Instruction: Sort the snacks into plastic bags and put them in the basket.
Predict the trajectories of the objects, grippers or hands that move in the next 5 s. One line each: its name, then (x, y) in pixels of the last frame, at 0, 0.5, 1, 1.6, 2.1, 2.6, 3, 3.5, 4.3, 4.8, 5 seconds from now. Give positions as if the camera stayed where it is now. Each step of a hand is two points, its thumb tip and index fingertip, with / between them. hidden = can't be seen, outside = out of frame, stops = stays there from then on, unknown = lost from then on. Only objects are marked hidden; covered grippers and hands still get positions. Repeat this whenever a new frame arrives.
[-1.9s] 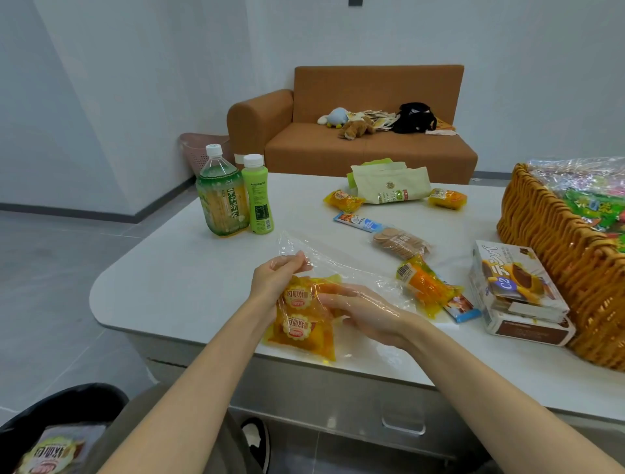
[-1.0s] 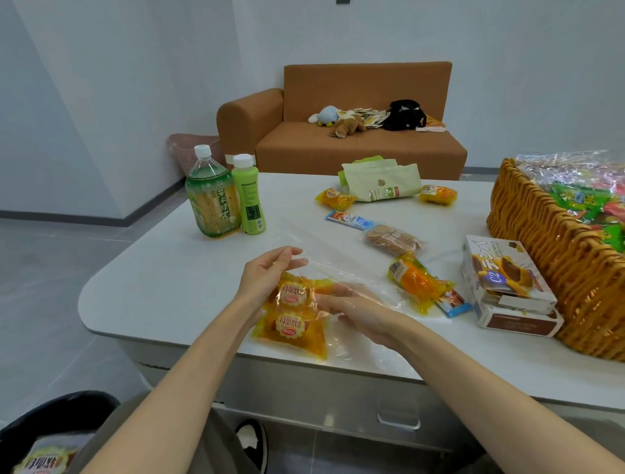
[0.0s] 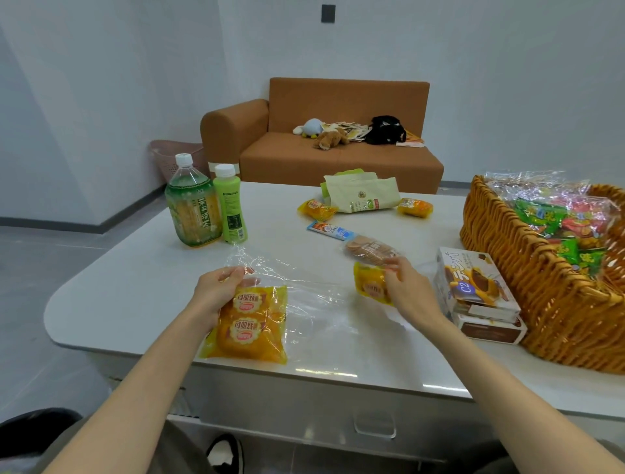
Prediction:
clear plastic bag: (281, 311) (271, 305) (285, 301) (304, 300) (312, 309) (319, 308) (320, 307) (318, 302) (314, 297) (314, 305) (318, 305)
yellow wrapped cake: (245, 334) (239, 327) (252, 325) (280, 335) (286, 343) (294, 344) (300, 342) (294, 344) (286, 334) (286, 336) (291, 335)
yellow wrapped cake: (252, 302) (244, 296) (253, 292) (280, 299) (285, 310) (296, 310) (298, 312) (293, 313) (284, 303) stops
yellow wrapped cake: (374, 283) (386, 263) (343, 288) (342, 274) (333, 275) (329, 273) (317, 275) (302, 266) (280, 257) (289, 264) (291, 262)
left hand: (243, 267)/(248, 268) (233, 263)/(236, 266) (241, 258)/(253, 262) (295, 267)/(288, 254) (304, 287)/(295, 257) (299, 266)/(300, 260) (304, 263)/(308, 276) (315, 276)/(300, 264) (291, 261)/(283, 257) (299, 260)/(288, 265) (298, 258)/(289, 266)
right hand: (387, 270)/(384, 264) (376, 262)/(395, 261) (348, 279)/(347, 281) (350, 269)/(335, 274) (340, 268)/(323, 267) (331, 263)/(325, 262) (322, 267)/(308, 267) (313, 272)/(303, 265) (311, 284)/(307, 279) (302, 303)/(295, 297) (300, 296)/(298, 294)

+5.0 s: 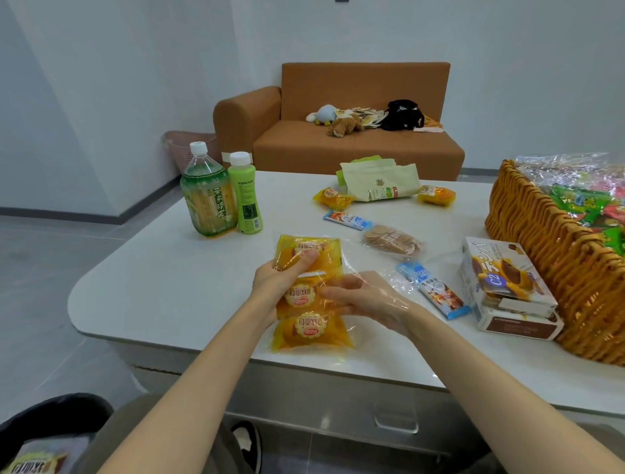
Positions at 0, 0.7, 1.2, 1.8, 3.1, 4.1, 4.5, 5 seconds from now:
clear plastic bag: (337, 297) (330, 306) (337, 309) (337, 311) (342, 315) stops
yellow wrapped cake: (311, 328) (300, 321) (298, 327) stops
yellow wrapped cake: (309, 253) (304, 271) (314, 274) stops
yellow wrapped cake: (334, 197) (334, 197) (334, 197) (334, 197) (334, 197) (348, 220) (352, 225) (354, 221)
yellow wrapped cake: (436, 195) (436, 195) (436, 195) (436, 195) (436, 195) (436, 195) (426, 194) (419, 202)
left hand: (317, 249)/(307, 257) (295, 266)/(270, 249) (341, 294)/(326, 263) (343, 316)/(337, 278) (317, 221)/(316, 208) (343, 214)/(340, 198) (348, 217)/(347, 203) (350, 215)/(350, 197)
right hand: (319, 288)/(316, 286) (364, 288)/(355, 290) (362, 295)/(359, 300) (369, 314)/(376, 302) (334, 204)/(338, 190) (374, 190)/(373, 185) (428, 204)/(433, 181) (425, 204)/(430, 198)

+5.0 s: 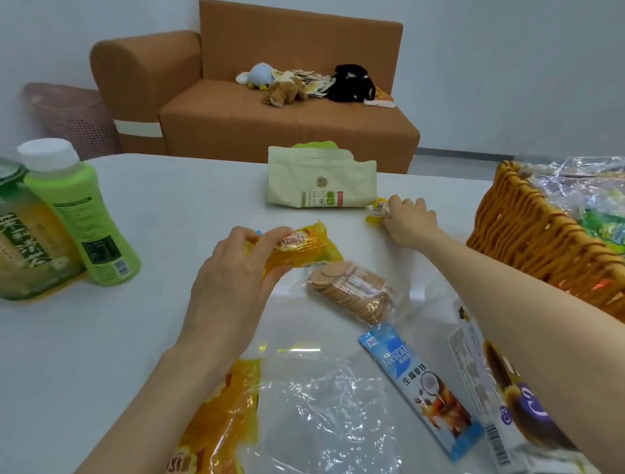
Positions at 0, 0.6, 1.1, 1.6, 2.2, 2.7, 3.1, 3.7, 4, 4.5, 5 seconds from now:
clear plastic bag: (283, 415) (283, 415) (283, 415) (283, 415) (283, 415) (283, 415) (272, 447) (274, 473) outside outside outside
yellow wrapped cake: (296, 246) (296, 297) (217, 345) (213, 365) (217, 361) (214, 364) (224, 376) (231, 383) (231, 386) (259, 403) (428, 422)
yellow wrapped cake: (383, 211) (424, 296) outside (343, 470) (388, 433) outside outside outside outside outside outside
left hand: (285, 262)/(285, 228) (285, 340)/(284, 289) (180, 425)/(169, 360) (174, 440)/(165, 381) (181, 421)/(170, 366) (182, 422)/(171, 368) (194, 427)/(181, 371) (203, 427)/(186, 369) (204, 426)/(188, 368) (241, 448)/(237, 387) outside/(337, 384)
right hand: (392, 216)/(397, 207) (410, 269)/(384, 284) (421, 469)/(426, 421) (346, 459)/(322, 429) (379, 400)/(377, 381) outside/(310, 454) outside outside outside outside/(391, 457) (457, 426)/(441, 381)

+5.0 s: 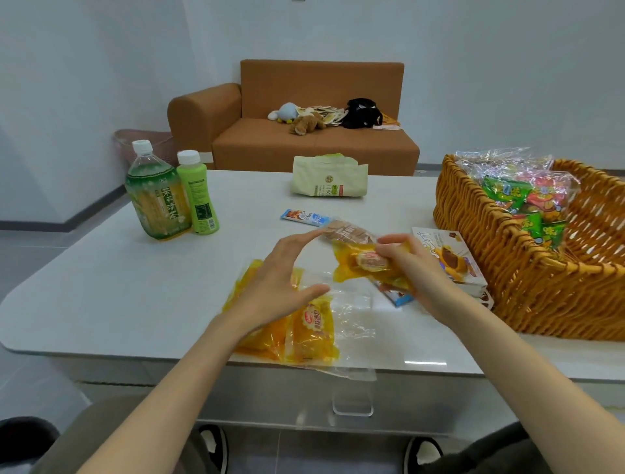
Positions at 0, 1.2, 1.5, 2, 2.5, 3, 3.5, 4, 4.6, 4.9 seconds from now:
clear plastic bag: (303, 318) (301, 311) (297, 314) (293, 310) (296, 311) (297, 312) (297, 316) (298, 315) (289, 312) (287, 311)
yellow wrapped cake: (263, 340) (263, 340) (263, 340) (263, 340) (263, 340) (263, 340) (263, 340) (263, 340) (263, 340) (226, 337)
yellow wrapped cake: (371, 264) (348, 288) (329, 290) (314, 281) (322, 286) (322, 286) (322, 286) (322, 286) (303, 291) (304, 291)
yellow wrapped cake: (313, 327) (313, 327) (313, 327) (312, 312) (316, 317) (321, 324) (302, 335) (293, 339) (293, 339) (286, 338)
left hand: (332, 284)/(322, 227) (313, 316)/(287, 260) (314, 325)/(291, 260) (309, 325)/(289, 259) (311, 326)/(287, 259) (308, 320)/(283, 260) (318, 313)/(290, 262) (314, 316)/(295, 263) (310, 315)/(296, 262) (308, 320)/(312, 273)
right hand: (373, 245)/(374, 240) (355, 288)/(352, 282) (338, 294)/(327, 294) (322, 280)/(323, 278) (320, 305)/(338, 299) (333, 333)/(337, 313) (316, 331)/(322, 334) (346, 308)/(352, 329) (323, 297)/(319, 292) (342, 291)/(336, 287)

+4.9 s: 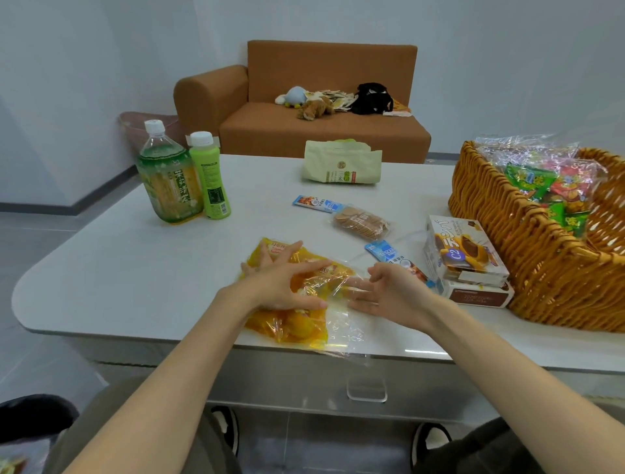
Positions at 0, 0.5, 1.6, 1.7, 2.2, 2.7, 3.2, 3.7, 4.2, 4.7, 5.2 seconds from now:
clear plastic bag: (305, 297) (308, 295) (292, 278) (291, 278) (286, 268) (287, 269) (289, 271) (290, 269) (289, 267) (295, 267) (299, 265)
yellow wrapped cake: (264, 320) (242, 275) (255, 261) (254, 261) (248, 252) (249, 253) (252, 252) (258, 247) (258, 247) (258, 247) (266, 244)
yellow wrapped cake: hidden hidden (285, 251) (285, 251) (280, 245) (280, 247) (283, 245) (287, 242) (287, 242) (287, 242) (295, 241)
yellow wrapped cake: (273, 251) (292, 241) (314, 245) (315, 246) (311, 240) (310, 242) (313, 239) (317, 238) (317, 238) (317, 238) (323, 236)
yellow wrapped cake: (329, 277) (343, 284) (324, 288) (323, 288) (312, 278) (313, 281) (317, 282) (317, 277) (317, 277) (317, 277) (330, 273)
yellow wrapped cake: (303, 324) (297, 317) (276, 284) (276, 285) (267, 276) (269, 280) (270, 281) (273, 275) (273, 275) (273, 275) (283, 272)
left hand: (326, 306)/(329, 260) (327, 301)/(347, 264) (261, 329)/(282, 316) (259, 320)/(279, 313) (242, 282)/(237, 285) (243, 295)/(236, 302) (248, 300)/(234, 310) (237, 329)/(265, 293) (228, 356)/(266, 308) (235, 327)/(244, 292) (288, 280)/(246, 254)
right hand: (361, 278)/(354, 274) (354, 287)/(363, 278) (345, 318)/(326, 283) (345, 308)/(325, 287) (336, 280)/(341, 290) (331, 278)/(338, 286) (330, 283)/(350, 292) (337, 292)/(329, 272) (345, 313)/(310, 292) (342, 300)/(315, 277) (319, 285)/(342, 268)

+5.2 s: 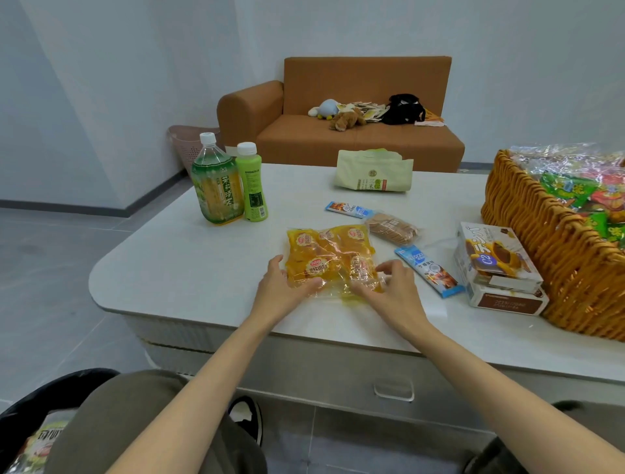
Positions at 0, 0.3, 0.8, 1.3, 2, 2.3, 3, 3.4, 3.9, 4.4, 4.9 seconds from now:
clear plastic bag: (332, 264) (333, 266) (343, 274) (346, 266) (345, 272) (347, 271) (352, 273) (354, 271) (352, 273) (350, 274) (357, 286)
yellow wrapped cake: (304, 242) (305, 246) (314, 255) (312, 251) (315, 254) (316, 254) (318, 257) (321, 259) (325, 269) (328, 278) hidden
yellow wrapped cake: (329, 240) (329, 244) (341, 253) (339, 245) (341, 249) (342, 248) (344, 250) (341, 249) (337, 253) (333, 258) hidden
yellow wrapped cake: (355, 237) (356, 241) (366, 246) (368, 240) (367, 244) (369, 243) (371, 243) (363, 237) (357, 236) (343, 240) (335, 251)
yellow wrapped cake: (361, 272) (364, 271) (376, 280) (382, 267) (376, 274) (381, 274) (387, 274) (388, 267) (392, 261) hidden hidden
yellow wrapped cake: (316, 270) (324, 272) (333, 280) (335, 266) (332, 275) (336, 276) (341, 274) (353, 282) (342, 284) (359, 295) (359, 309)
left hand: (322, 277)/(283, 253) (337, 283)/(289, 252) (341, 291)/(317, 261) (318, 283)/(328, 270) (350, 292)/(321, 289) (338, 293)/(336, 293) (325, 290)/(339, 290) (355, 302)/(325, 325) (329, 252)/(332, 237) (320, 248)/(316, 249) (348, 263)/(343, 243)
right hand: (350, 283)/(372, 269) (336, 283)/(382, 257) (356, 289)/(384, 273) (397, 269)/(387, 272) (350, 286)/(386, 282) (370, 286)/(391, 281) (400, 284)/(397, 286) (406, 274)/(429, 252) (354, 263)/(371, 243) (363, 270)/(355, 247) (364, 266)/(367, 244)

